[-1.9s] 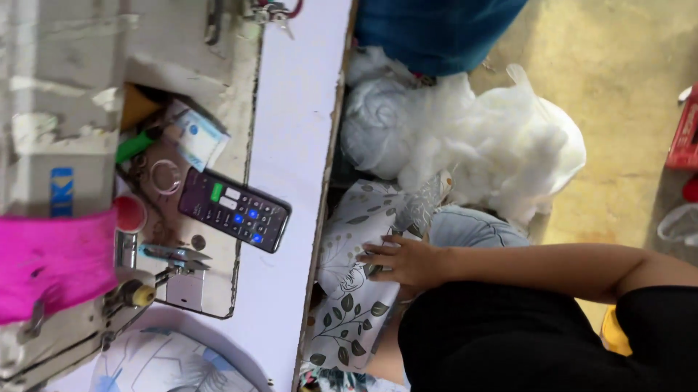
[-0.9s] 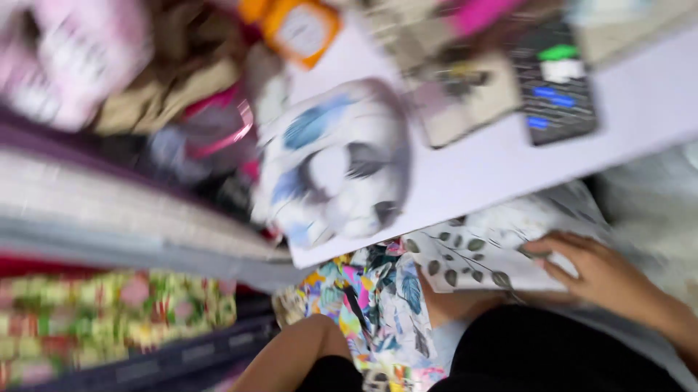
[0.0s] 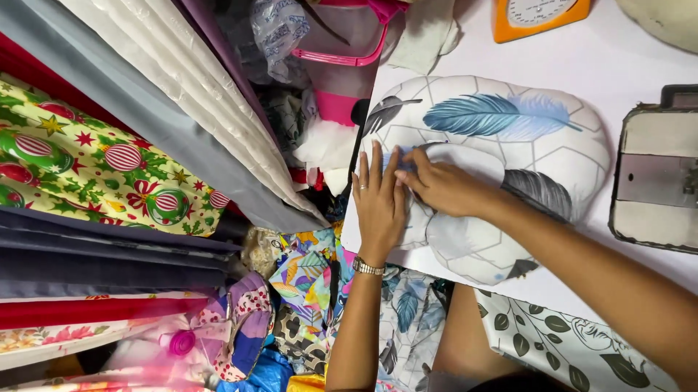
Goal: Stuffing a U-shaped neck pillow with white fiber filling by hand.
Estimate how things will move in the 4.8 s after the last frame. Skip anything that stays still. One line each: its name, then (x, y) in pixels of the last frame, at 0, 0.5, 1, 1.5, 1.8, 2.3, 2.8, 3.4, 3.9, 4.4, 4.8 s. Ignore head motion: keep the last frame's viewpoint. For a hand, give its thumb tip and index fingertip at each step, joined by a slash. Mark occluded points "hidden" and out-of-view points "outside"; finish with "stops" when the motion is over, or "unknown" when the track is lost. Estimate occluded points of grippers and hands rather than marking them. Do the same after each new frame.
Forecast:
feather-print U-shaped neck pillow: (485, 128) (490, 119) (487, 120) (495, 118) (497, 119) (497, 112) (497, 107) (487, 99) stops
left hand: (400, 180)/(398, 148) (395, 160)/(387, 129) (376, 201)/(380, 174) (388, 200)/(381, 171) (387, 203)/(382, 168) (416, 219)/(375, 188) (414, 227)/(380, 186) (355, 184)/(343, 186) (347, 182)/(346, 181) (348, 198)/(324, 192) (336, 203)/(323, 192)
right hand: (399, 173)/(404, 162) (411, 181)/(399, 152) (392, 178)/(398, 195) (387, 189)/(410, 204) (384, 192)/(414, 210) (403, 192)/(403, 186) (404, 197)/(410, 207) (404, 200)/(407, 199) (395, 198)/(396, 204) (388, 150)/(378, 194) (391, 181)/(401, 176)

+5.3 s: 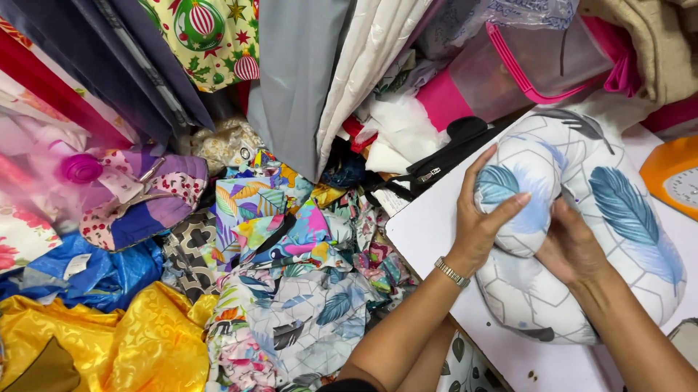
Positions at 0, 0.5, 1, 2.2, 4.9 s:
feather-print U-shaped neck pillow: (583, 201) (579, 205) (586, 209) (627, 230) (643, 243)
left hand: (526, 198)/(495, 149) (505, 202)/(483, 162) (496, 139)/(482, 150) (535, 254)/(539, 205) unknown
right hand: (560, 202)/(516, 178) (534, 190)/(503, 185) (529, 185)/(515, 204) (541, 243)/(553, 233) outside

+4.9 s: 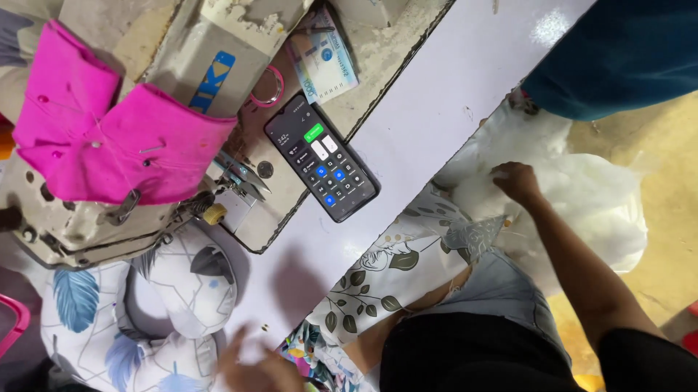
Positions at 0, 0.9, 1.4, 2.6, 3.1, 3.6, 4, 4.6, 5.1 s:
feather-print U-shaped neck pillow: (104, 310) (104, 310) (104, 310) (76, 276) (66, 295) (49, 304) (59, 302) (68, 297) (58, 308)
tuft of white fiber filling: (494, 180) (453, 192) (410, 206) hidden hidden hidden hidden hidden hidden

